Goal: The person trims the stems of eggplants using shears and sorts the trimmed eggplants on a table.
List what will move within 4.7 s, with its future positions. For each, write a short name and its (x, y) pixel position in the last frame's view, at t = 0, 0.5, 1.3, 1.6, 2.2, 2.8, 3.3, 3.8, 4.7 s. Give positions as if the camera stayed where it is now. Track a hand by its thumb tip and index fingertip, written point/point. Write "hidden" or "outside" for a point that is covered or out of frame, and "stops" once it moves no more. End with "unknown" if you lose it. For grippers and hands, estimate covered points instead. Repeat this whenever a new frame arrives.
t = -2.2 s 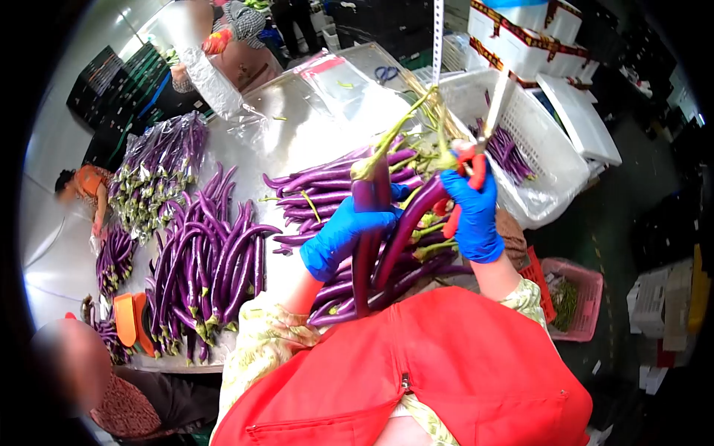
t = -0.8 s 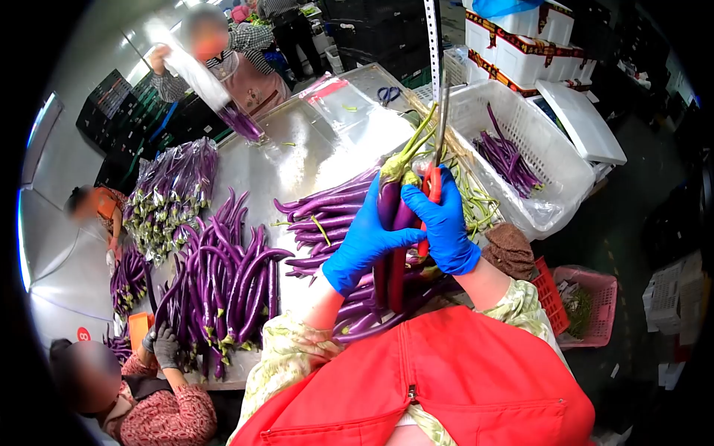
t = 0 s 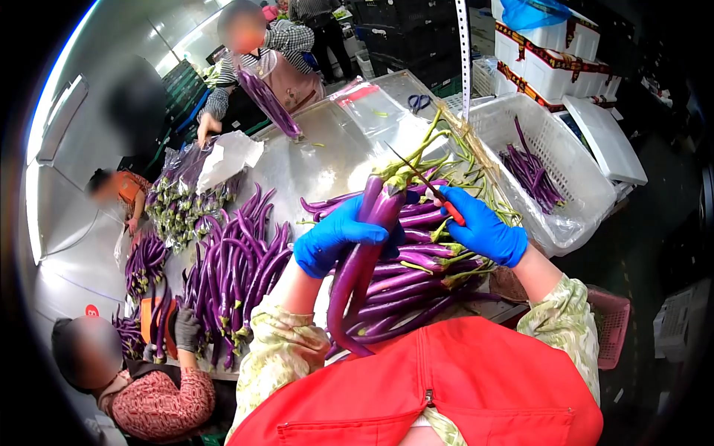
red-handled shears: (435, 193) (420, 195) (476, 178) (524, 211) (520, 233) (516, 234) (495, 231) (472, 242) (459, 244)
bunch of purple eggplants: (359, 251) (347, 258) (195, 293) hidden hidden hidden hidden hidden hidden
bunch of purple eggplants: hidden hidden hidden (360, 189) (384, 192) (369, 192) (364, 171) (384, 209) (390, 226)
left hand: (384, 234)/(402, 207) (366, 214)/(390, 212) (178, 288)/(182, 283) (300, 204)/(296, 185) (388, 200)/(385, 198) (379, 205)/(385, 188) (371, 193)/(370, 165) (384, 220)/(379, 187) (401, 234)/(385, 201)
right hand: (452, 223)/(438, 191) (433, 210)/(429, 200) (469, 193)/(470, 184) (512, 222)/(511, 212) (510, 242)/(512, 234) (505, 243)/(506, 234) (489, 258)/(494, 232) (470, 267)/(459, 259) (451, 259)/(450, 257)

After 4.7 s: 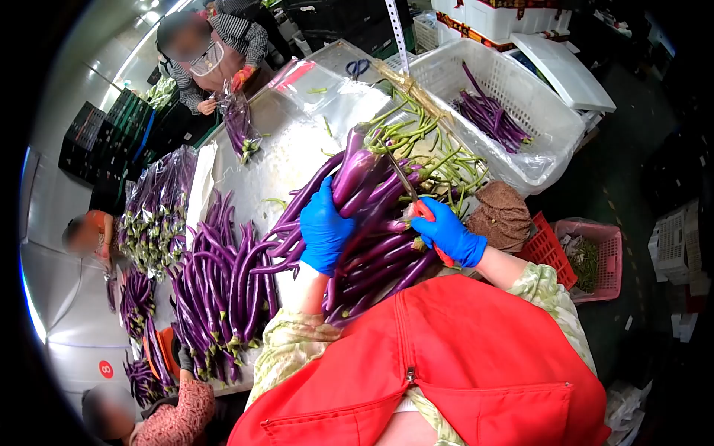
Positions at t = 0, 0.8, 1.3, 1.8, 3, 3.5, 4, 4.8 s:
red-handled shears: (416, 203) (445, 195) (434, 182) (460, 212) (445, 205) (435, 192) (443, 193) (461, 176)
bunch of purple eggplants: (340, 201) (347, 213) (347, 213) (348, 221) (353, 235) (350, 229) (353, 224) (356, 224)
left hand: (354, 206)/(329, 176) (369, 217)/(349, 185) (367, 220)/(350, 186) (372, 229)/(352, 178) (372, 235)/(368, 217) (372, 233)/(366, 217) (377, 234)/(369, 197) (373, 233)/(376, 202)
right hand: (410, 221)/(410, 219) (446, 213)/(442, 215) (432, 198)/(431, 200) (465, 231)/(460, 231) (453, 225)/(458, 222) (445, 208)/(453, 204) (448, 205)/(446, 197) (465, 184)/(467, 177)

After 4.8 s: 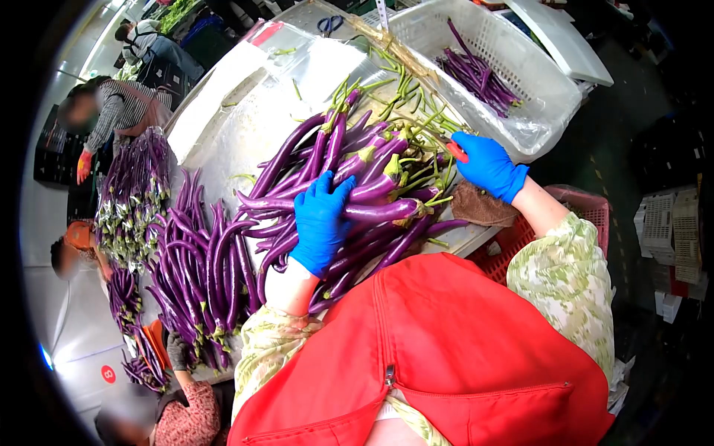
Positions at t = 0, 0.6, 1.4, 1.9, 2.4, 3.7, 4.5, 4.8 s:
red-handled shears: (450, 145) (461, 159) (371, 119) (469, 130) (474, 134) (473, 148) (426, 126) (409, 132)
bunch of purple eggplants: (329, 203) (331, 189) (312, 182) (109, 243) (166, 307) hidden hidden hidden
bunch of purple eggplants: hidden hidden (277, 164) (277, 164) (277, 164) (322, 135) (270, 140) (294, 181)
left hand: (350, 211)/(352, 177) (354, 187)/(344, 175) (339, 178)/(337, 158) (88, 261)/(92, 247) (138, 300)/(141, 287) (334, 135)/(330, 128) (287, 152)/(277, 131) (311, 195)/(298, 170)
right hand: (454, 155)/(456, 146) (451, 175)/(443, 163) (361, 119)/(347, 109) (473, 118)/(456, 111) (467, 140)/(458, 127) (458, 164)/(456, 151) (426, 150)/(431, 115) (411, 154)/(414, 118)

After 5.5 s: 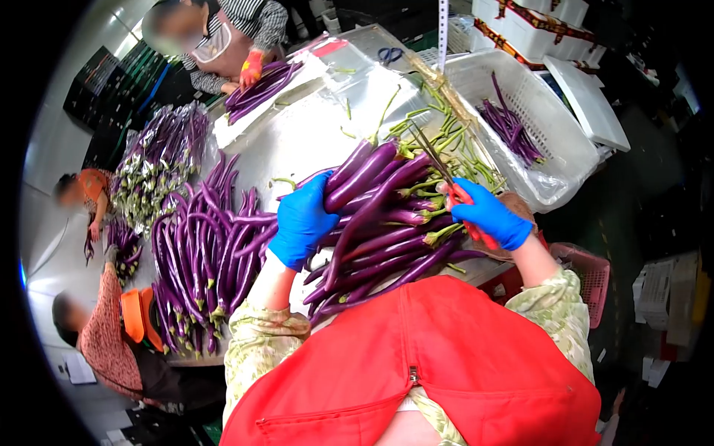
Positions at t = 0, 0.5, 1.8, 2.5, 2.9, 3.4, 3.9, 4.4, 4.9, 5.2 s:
red-handled shears: (451, 185) (441, 189) (394, 173) (421, 165) (461, 161) (495, 181) (499, 191) (501, 190) (480, 176) (479, 175)
bunch of purple eggplants: (329, 195) (337, 208) (300, 190) (171, 224) (176, 269) hidden hidden hidden hidden hidden
bunch of purple eggplants: hidden hidden (363, 217) (363, 217) (363, 217) (372, 195) (375, 195) (362, 191) (349, 189) (356, 196)
left hand: (341, 206)/(334, 174) (349, 218)/(348, 185) (318, 210)/(311, 186) (155, 216)/(158, 214) (161, 263)/(161, 252) (385, 199)/(366, 153) (383, 215)/(375, 165) (375, 205)/(373, 180) (355, 208)/(359, 171) (362, 221)/(365, 181)
right hand: (453, 207)/(443, 187) (449, 212)/(436, 196) (395, 199)/(389, 183) (411, 179)/(407, 169) (451, 179)/(449, 166) (483, 195)/(482, 186) (487, 204)/(486, 194) (487, 204)/(487, 194) (479, 198)/(478, 175) (480, 195)/(483, 189)

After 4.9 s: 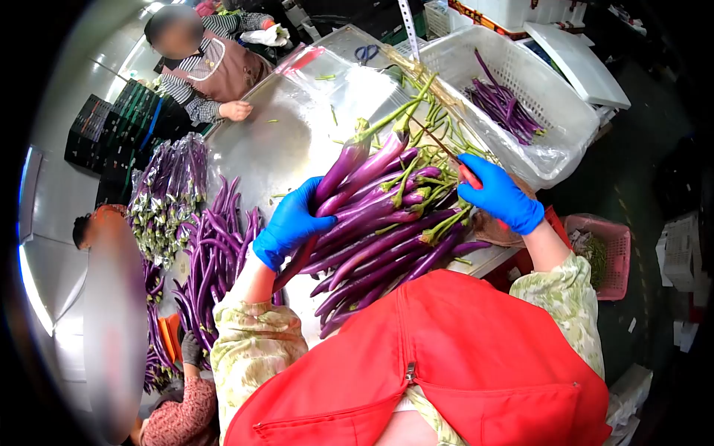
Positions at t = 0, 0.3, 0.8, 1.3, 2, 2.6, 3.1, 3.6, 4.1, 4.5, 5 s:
red-handled shears: (460, 165) (455, 164) (427, 196) (433, 170) (432, 149) (458, 141) (469, 158) (509, 187) (498, 185) (494, 181) (490, 168)
bunch of purple eggplants: (329, 201) (337, 206) (313, 199) (322, 201) (338, 223) (190, 233) (193, 302) hidden hidden hidden hidden
bunch of purple eggplants: hidden hidden hidden hidden (332, 184) (332, 184) (332, 184) (343, 170) (343, 166) (283, 186) (327, 176)
left hand: (335, 219)/(335, 181) (342, 230)/(342, 190) (325, 211)/(318, 176) (326, 219)/(322, 184) (342, 238)/(341, 198) (190, 225)/(181, 217) (167, 286)/(169, 277) (343, 180)/(343, 169) (343, 170)/(339, 168) (303, 166)/(307, 166) (332, 179)/(334, 172)
right hand: (461, 188)/(459, 164) (460, 186)/(463, 178) (434, 226)/(420, 209) (437, 192)/(431, 174) (442, 159)/(432, 143) (455, 162)/(449, 148) (461, 174)/(462, 161) (496, 199)/(497, 185) (488, 198)/(488, 188) (482, 192)/(484, 180) (480, 179)/(480, 166)

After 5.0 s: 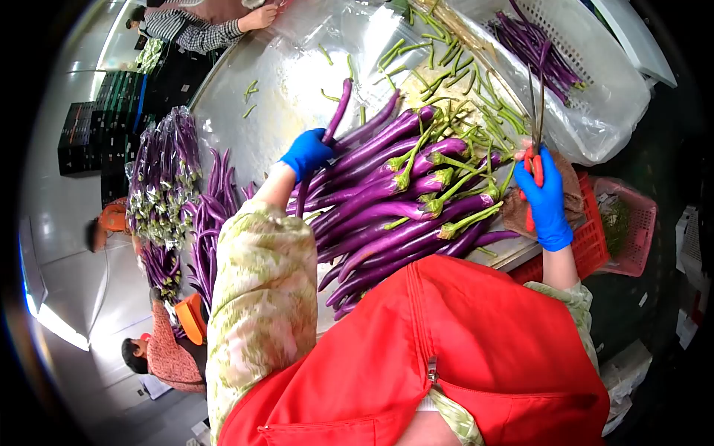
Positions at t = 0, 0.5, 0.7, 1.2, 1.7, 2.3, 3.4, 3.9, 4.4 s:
red-handled shears: (534, 154) (537, 160) (541, 160) (539, 156) (532, 154) (498, 203) (453, 167) (457, 164) (469, 152)
bunch of purple eggplants: (324, 145) (314, 129) (358, 149) (366, 147) (363, 163) (254, 179) (294, 212) (307, 210) (320, 228)
left hand: (329, 151)/(332, 141) (308, 153)/(317, 140) (358, 163)/(362, 138) (369, 171)/(377, 151) (369, 179)/(364, 154) (271, 209)/(249, 174) (300, 257)/(287, 212) (310, 261)/(300, 213) (315, 271)/(314, 217)
right hand: (519, 169)/(521, 149) (521, 177)/(523, 159) (526, 175)/(529, 155) (524, 170)/(526, 151) (518, 170)/(520, 151) (488, 255)/(473, 212) (456, 200)/(450, 158) (462, 191)/(453, 157) (482, 175)/(465, 137)

